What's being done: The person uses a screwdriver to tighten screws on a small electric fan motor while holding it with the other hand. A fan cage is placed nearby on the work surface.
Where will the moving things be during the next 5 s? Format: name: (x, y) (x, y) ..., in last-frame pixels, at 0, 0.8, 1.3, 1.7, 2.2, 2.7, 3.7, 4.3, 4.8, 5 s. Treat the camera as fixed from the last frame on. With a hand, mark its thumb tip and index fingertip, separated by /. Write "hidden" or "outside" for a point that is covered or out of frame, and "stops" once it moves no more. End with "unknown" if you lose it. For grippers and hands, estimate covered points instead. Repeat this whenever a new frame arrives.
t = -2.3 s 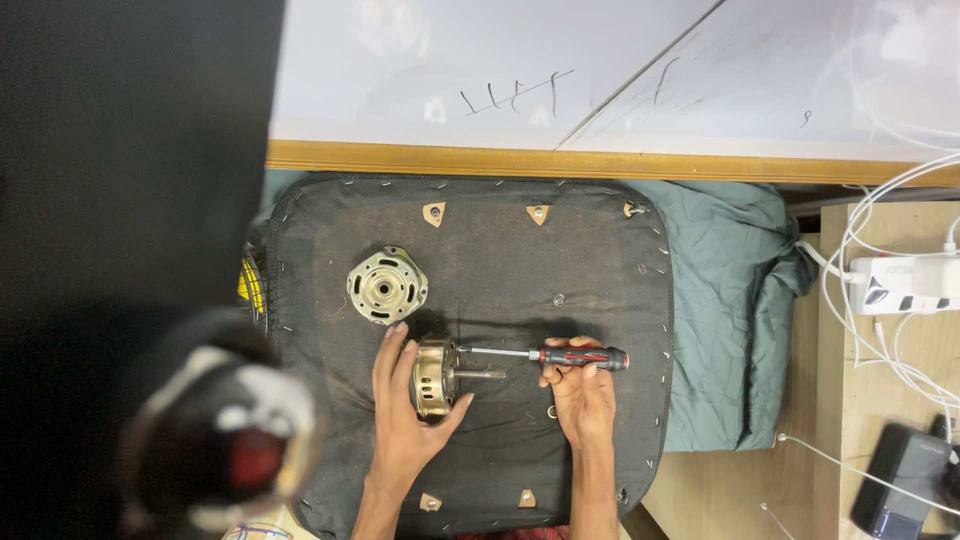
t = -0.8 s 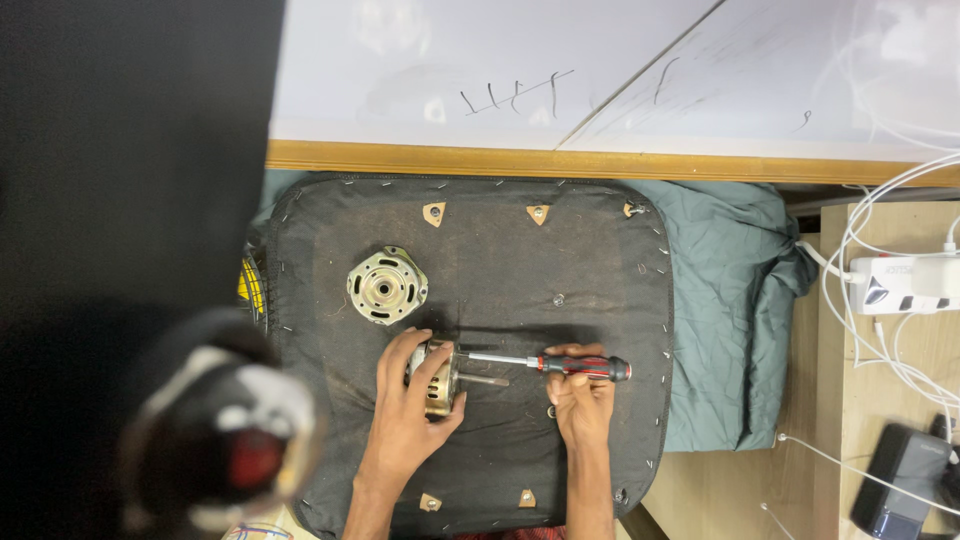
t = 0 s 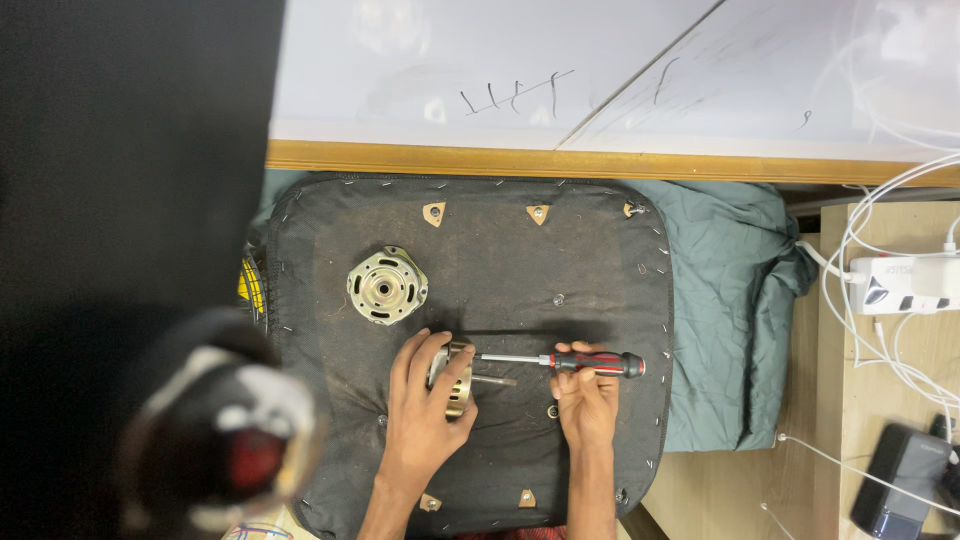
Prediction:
left hand: (466, 402)/(469, 351) (455, 394)/(448, 349) (455, 394)/(448, 348) (463, 401)/(467, 351) stops

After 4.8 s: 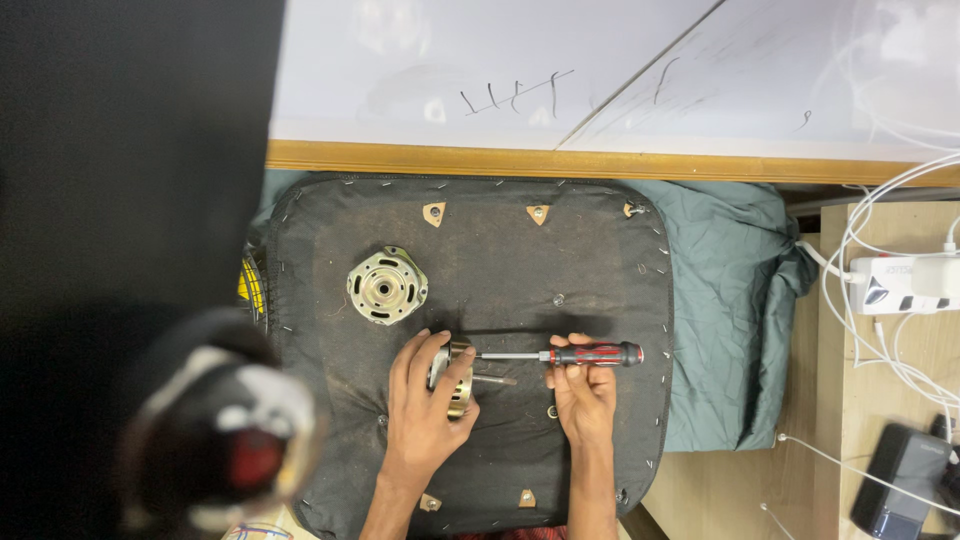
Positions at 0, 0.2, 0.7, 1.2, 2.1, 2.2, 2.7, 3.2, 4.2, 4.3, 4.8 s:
red and black screwdriver: (567, 354) (564, 360) (560, 360) (568, 375) (500, 304) (500, 304) (500, 304) (500, 304) (563, 363) (578, 366) (570, 395)
metal fan motor with shaft: (449, 378) (447, 378) (441, 378) (430, 378) stops
left hand: (466, 400)/(469, 354) (464, 401)/(468, 352) (460, 394)/(460, 351) (459, 395)/(439, 348) (444, 389)/(421, 361) (440, 382)/(413, 353) (410, 361)/(381, 338) (415, 434)/(353, 355) (455, 403)/(393, 339) (460, 402)/(399, 342) (453, 419)/(405, 348)
right hand: (572, 364)/(575, 339) (574, 366)/(573, 340) (587, 370)/(570, 344) (598, 363)/(577, 346) outside/(340, 539) outside/(327, 535) outside/(387, 533) (511, 431)/(520, 427) (573, 363)/(568, 332) (590, 372)/(576, 341) (568, 404)/(577, 377)

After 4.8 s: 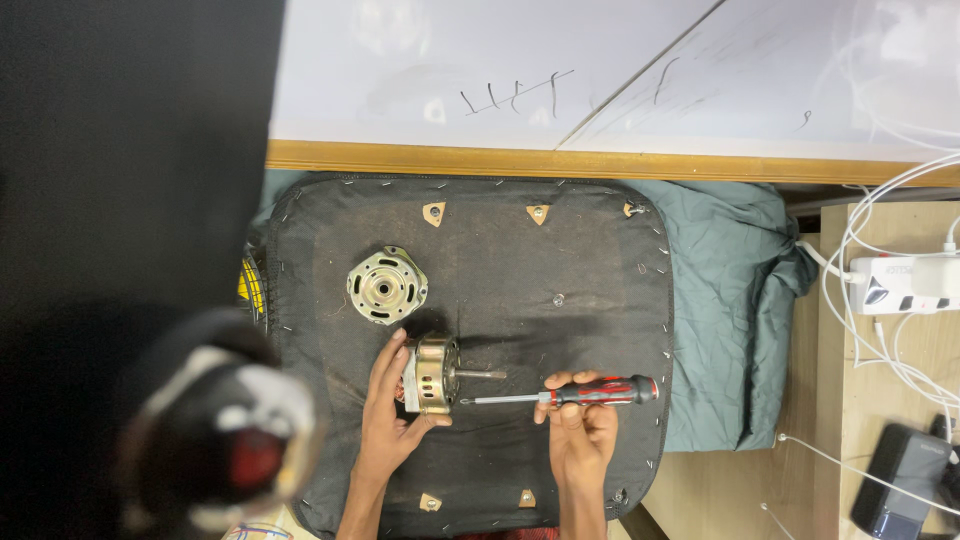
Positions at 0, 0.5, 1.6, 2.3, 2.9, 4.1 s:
red and black screwdriver: (570, 395) (558, 402) (561, 392) (559, 398) (576, 373) (573, 373)
metal fan motor with shaft: (430, 375) (430, 375) (433, 376) (433, 376) (447, 352) (444, 356)
left hand: (452, 418)/(405, 348) (452, 421)/(407, 352) (456, 397)/(451, 354) (463, 404)/(452, 352) (476, 384)/(466, 330) (474, 381)/(463, 335)
right hand: (568, 403)/(576, 376) (545, 408)/(572, 380) (563, 413)/(580, 365) (553, 398)/(568, 376) (576, 388)/(589, 352) (565, 396)/(592, 354)

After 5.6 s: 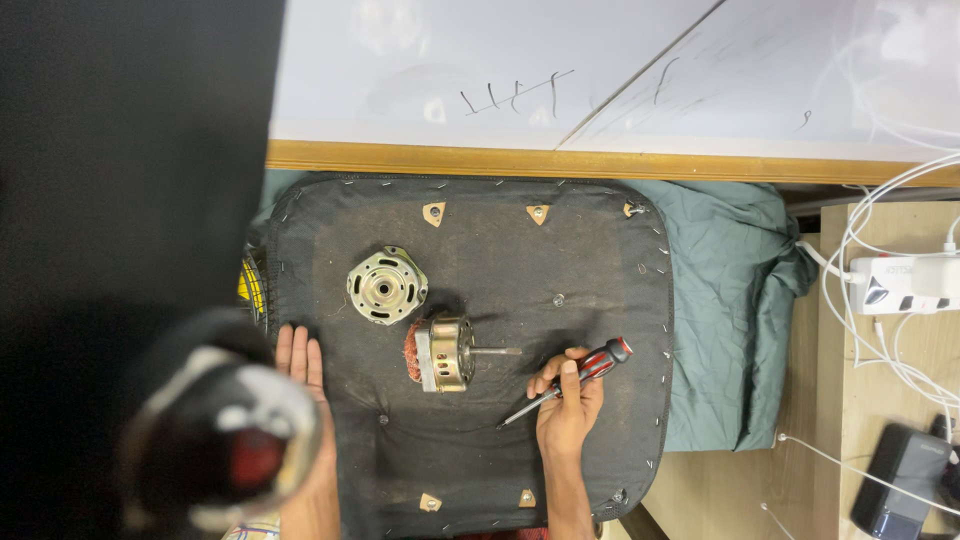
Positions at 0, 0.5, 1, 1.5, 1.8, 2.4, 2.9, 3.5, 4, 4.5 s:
red and black screwdriver: (574, 378) (574, 375) (572, 388) (619, 428) (667, 427) (711, 434) (716, 428) (755, 417) (801, 422) (750, 277)
black wire fan cage: (252, 291) (255, 297) (277, 322) (555, 341) (622, 333) (638, 343) (623, 355) stops
left hand: (245, 386)/(259, 341) (222, 404)/(273, 347) (324, 442)/(343, 397) (514, 469)/(519, 422) (537, 477)/(525, 425) (484, 403)/(477, 365) (464, 389)/(473, 354) (536, 431)/(537, 403) (538, 441)/(532, 381) (543, 438)/(530, 372)
right hand: (570, 364)/(570, 353) (568, 364)/(568, 353) (569, 374)/(565, 367) (627, 429)/(617, 379) (671, 403)/(654, 382) (715, 408)/(704, 396) (709, 404)/(709, 399) (745, 401)/(741, 418) (785, 411)/(789, 406) (723, 266)/(750, 258)

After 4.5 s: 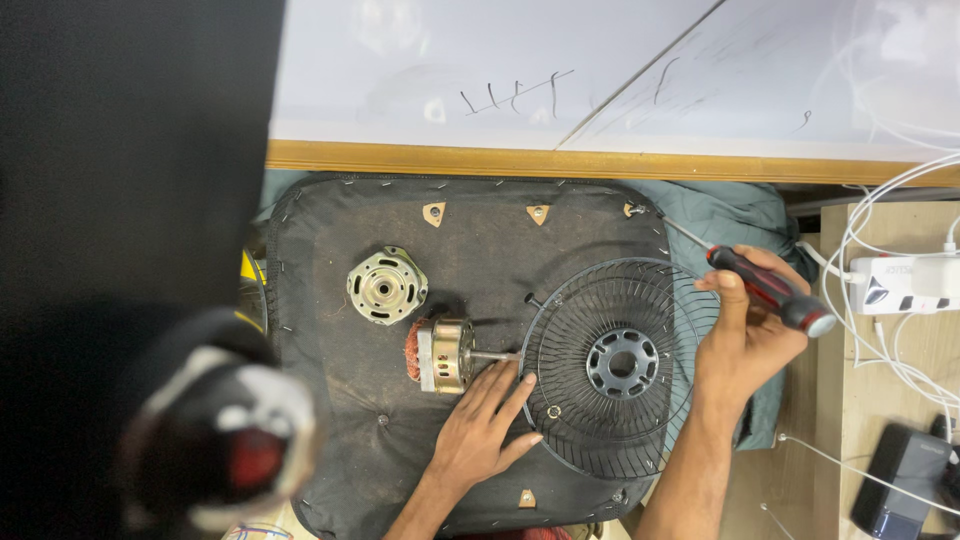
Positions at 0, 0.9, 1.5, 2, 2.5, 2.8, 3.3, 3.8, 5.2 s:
red and black screwdriver: (750, 279) (732, 237) (735, 221) (722, 235) (713, 244) (728, 249) (740, 235) (737, 233) (728, 249)
left hand: (543, 439)/(530, 373) (543, 440)/(530, 375) (540, 443)/(528, 376) (541, 442)/(525, 377) (481, 405)/(456, 376) (476, 385)/(440, 339) (475, 385)/(413, 331) stops
right hand: (723, 268)/(750, 260) (707, 239)/(735, 219) (705, 215)/(755, 200) (680, 235)/(711, 212) (683, 249)/(705, 225) (695, 247)/(728, 226) (720, 242)/(757, 215) (702, 235)/(749, 215) (693, 247)/(734, 230)

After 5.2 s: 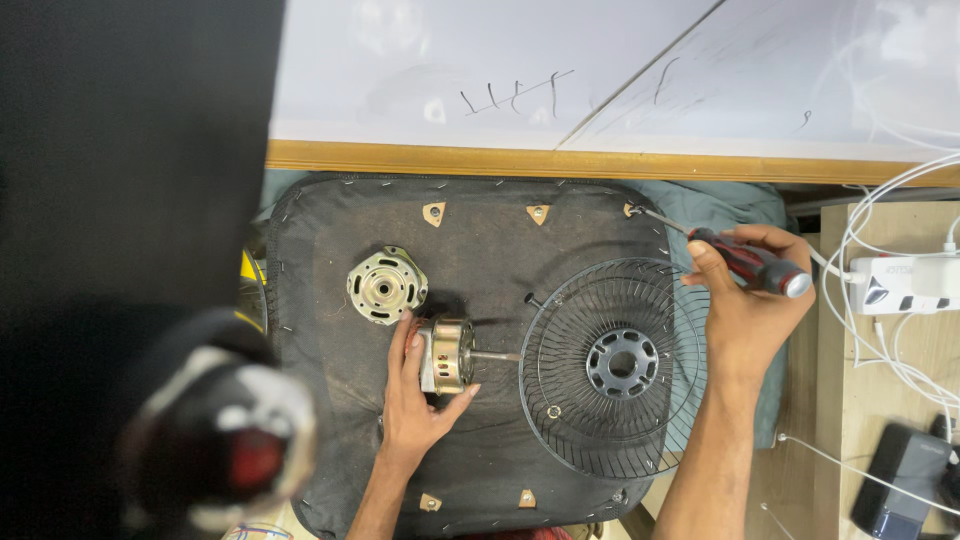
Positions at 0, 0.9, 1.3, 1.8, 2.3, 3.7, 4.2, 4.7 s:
red and black screwdriver: (727, 249) (734, 248) (628, 356) (579, 394) stops
right hand: (693, 247)/(734, 230) (712, 245)/(736, 229) (662, 364)/(664, 340) (616, 402)/(612, 380) (604, 397)/(603, 376) (575, 403)/(598, 369) (577, 407)/(600, 372) (569, 399)/(590, 371)

